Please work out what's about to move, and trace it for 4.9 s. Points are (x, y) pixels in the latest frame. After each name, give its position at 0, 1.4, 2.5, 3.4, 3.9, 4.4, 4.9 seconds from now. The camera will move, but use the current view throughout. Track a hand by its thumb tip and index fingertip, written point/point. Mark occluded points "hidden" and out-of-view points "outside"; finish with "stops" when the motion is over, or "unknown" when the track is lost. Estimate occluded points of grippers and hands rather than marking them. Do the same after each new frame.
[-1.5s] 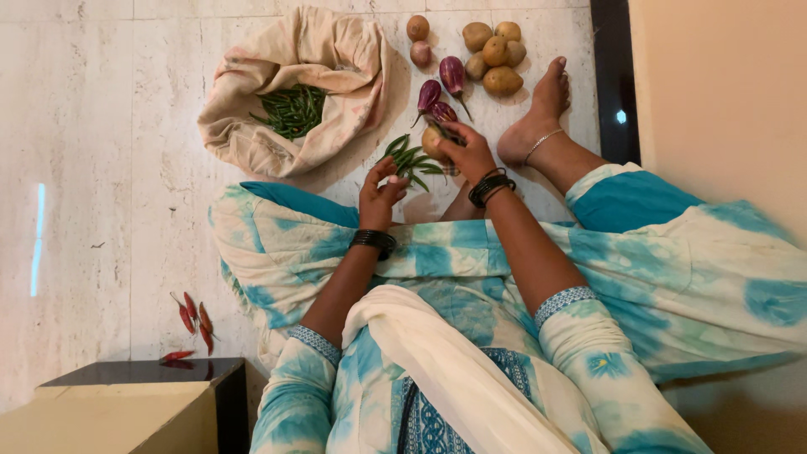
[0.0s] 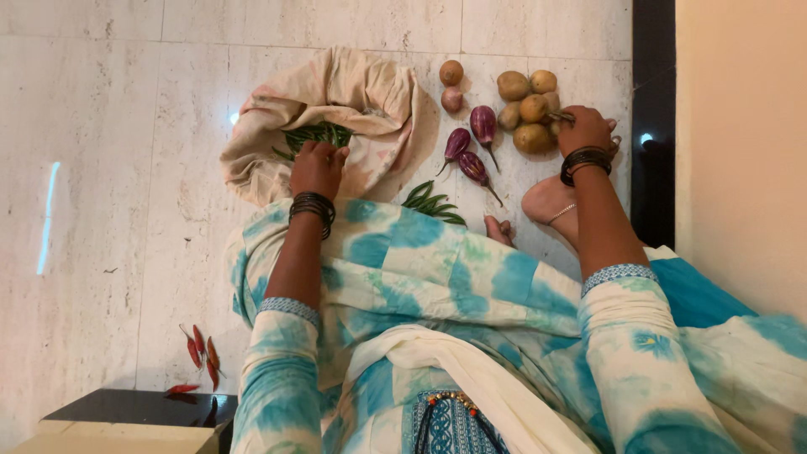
small checkered cloth: (561, 117) (455, 166) (452, 236) stops
left hand: (344, 150)/(335, 153) (402, 212)/(405, 201) (420, 229)/(427, 224) (415, 220)/(413, 218) (417, 219)/(414, 216) (423, 222)/(423, 224) (423, 223)/(422, 226)
right hand: (564, 120)/(565, 112) (459, 176)/(453, 159) (439, 234)/(442, 227) (434, 235)/(435, 222) stops

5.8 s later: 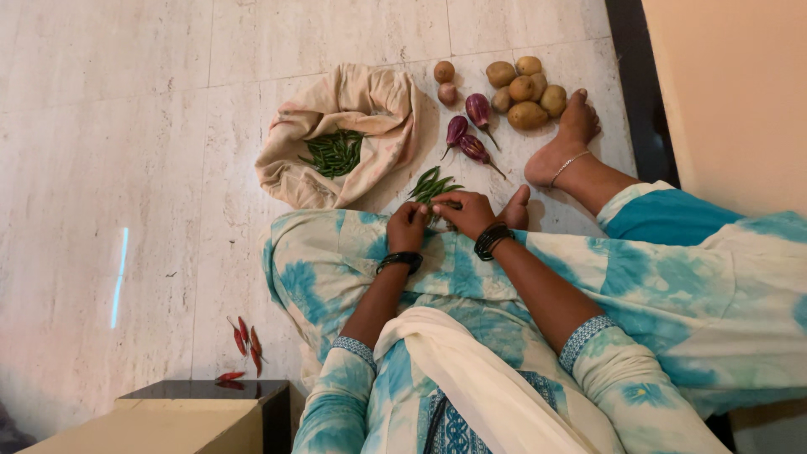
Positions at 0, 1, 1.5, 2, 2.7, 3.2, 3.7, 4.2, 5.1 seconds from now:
small checkered cloth: (449, 207) (452, 204) (463, 197) (469, 200) (469, 205) (467, 204) (467, 205) (443, 201) (445, 211)
handful of green chilies: (427, 208) (425, 210) (411, 201) hidden hidden hidden hidden hidden hidden
handful of green chilies: hidden hidden hidden hidden hidden hidden (330, 172) (420, 183) (428, 205)
left hand: (424, 207)/(423, 210) (421, 205)/(421, 208) (411, 201)/(411, 203) (351, 162)/(349, 158) (342, 169)/(340, 161) (350, 175)/(352, 165) (333, 171)/(323, 163) (419, 193)/(420, 194) (425, 207)/(422, 201)
right hand: (437, 208)/(436, 200) (436, 205)/(434, 198) (449, 194)/(450, 188) (457, 197)/(458, 191) (456, 201)/(458, 195) (455, 201)/(457, 195) (456, 196)/(458, 190) (450, 178)/(437, 179) (437, 195)/(454, 206)

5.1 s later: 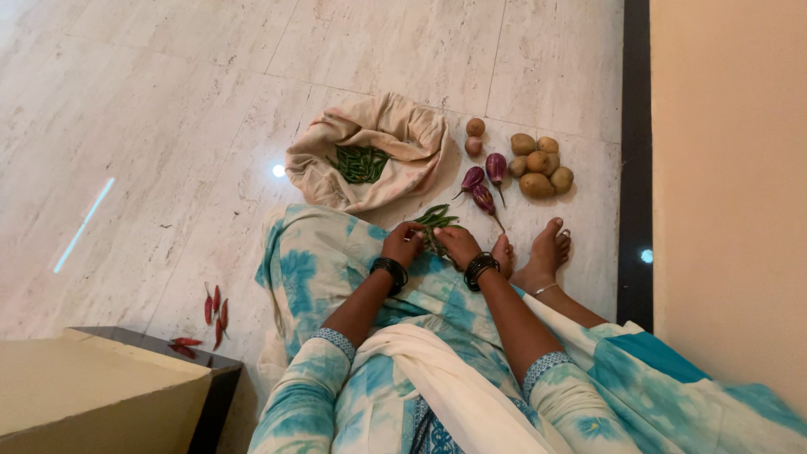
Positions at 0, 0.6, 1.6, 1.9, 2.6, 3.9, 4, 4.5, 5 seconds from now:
small checkered cloth: (436, 245) (439, 248) (459, 258) (460, 252) (458, 261) (459, 257) (461, 256) (460, 264) (466, 253)
left hand: (420, 234)/(419, 228) (428, 243)/(425, 241) (434, 248)/(433, 245) (425, 236)/(421, 236) (432, 246)/(431, 244) (428, 241)/(426, 240) (427, 238)/(423, 237) (432, 247)/(429, 247) (426, 237)/(421, 237)
right hand: (434, 228)/(445, 243) (434, 233)/(437, 232) (441, 244)/(437, 238) (444, 236)/(440, 228) (440, 246)/(436, 238) (443, 240)/(441, 235) (446, 237)/(443, 231) (443, 249)/(440, 241) (448, 233)/(447, 228)

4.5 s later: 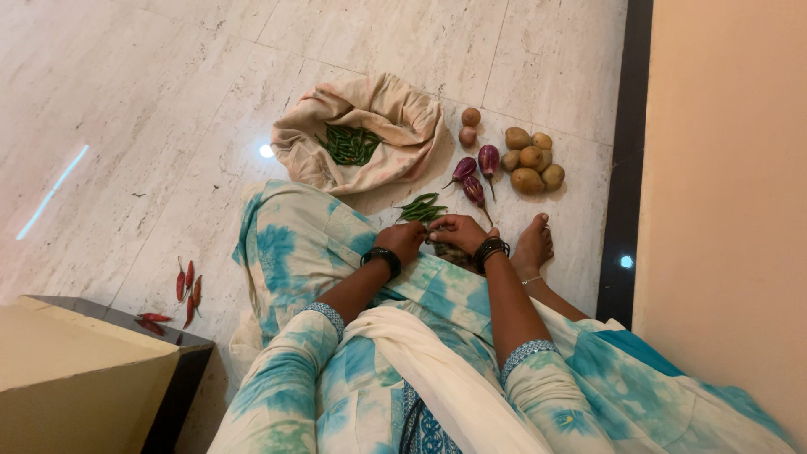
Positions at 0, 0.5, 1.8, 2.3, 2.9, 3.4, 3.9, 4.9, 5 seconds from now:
small checkered cloth: (450, 253) (456, 244) (450, 245) (449, 249) (453, 241) (451, 239) (449, 247) (460, 230) (460, 230)
left hand: (424, 235)/(420, 235) (418, 224)/(413, 223) (423, 226)/(420, 224) (427, 230)/(425, 228) (421, 220)/(416, 218) (416, 219)/(411, 217) (424, 228)/(423, 226) (383, 176)/(381, 164) (373, 164)/(368, 149)
right hand: (435, 237)/(431, 229) (441, 222)/(440, 217) (436, 227)/(434, 222) (434, 231)/(432, 227) (438, 222)/(435, 218) (438, 219)/(436, 211) (433, 231)/(430, 225) (452, 209)/(451, 206) (452, 211)/(453, 208)

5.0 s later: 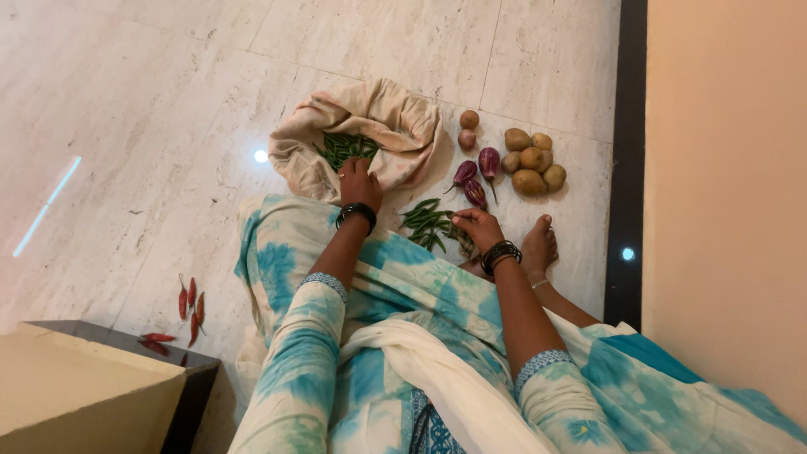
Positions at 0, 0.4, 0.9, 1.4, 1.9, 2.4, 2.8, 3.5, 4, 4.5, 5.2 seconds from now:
small checkered cloth: (463, 238) (473, 246) (472, 249) (472, 247) (476, 251) (471, 247) (463, 250) (462, 259) (463, 255) stops
handful of green chilies: hidden hidden hidden hidden (365, 168) (355, 169) (440, 244) (436, 243) (426, 237) stops
left hand: (373, 177)/(367, 161) (381, 180)/(384, 161) (364, 179)/(363, 177) (358, 179)/(349, 174) (361, 167)/(359, 163) (361, 168)/(359, 172) (438, 247)/(440, 243) (436, 245)/(433, 241) (428, 236)/(423, 234) stops
right hand: (454, 219)/(455, 216) (463, 227)/(464, 222) (461, 230)/(462, 226) (462, 228)/(463, 224) (463, 229)/(463, 224) (460, 226)/(459, 221) (453, 229)/(445, 228) (446, 246)/(443, 240) (446, 239)/(444, 234) (447, 235)/(445, 234) (443, 233)/(446, 243)

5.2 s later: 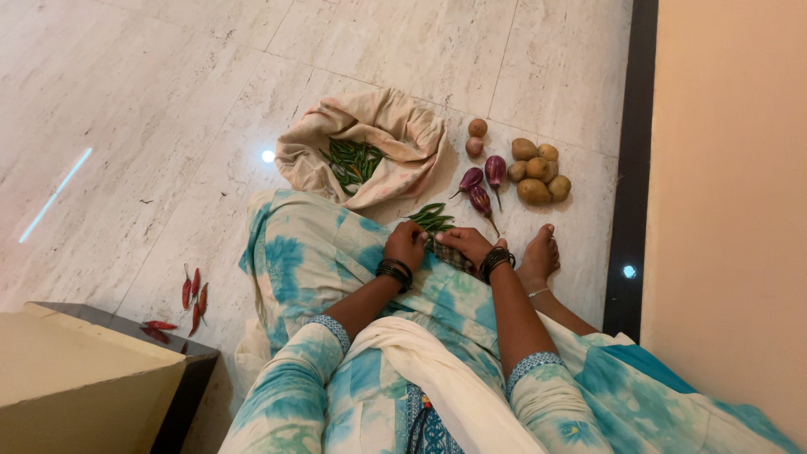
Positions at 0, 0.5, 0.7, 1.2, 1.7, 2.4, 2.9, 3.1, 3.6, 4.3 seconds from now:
small checkered cloth: (453, 256) (454, 261) (453, 262) (455, 255) (450, 263) (456, 228) (455, 228) (456, 226) (460, 225) (468, 214)
right hand: (439, 236)/(441, 246) (438, 243)/(430, 237) (438, 250)/(429, 238) (447, 242)/(441, 233) (441, 251)/(435, 238) (463, 224)/(466, 203) (454, 225)/(456, 210) (464, 213)/(459, 212) (477, 205)/(473, 202) (481, 210)/(474, 207)

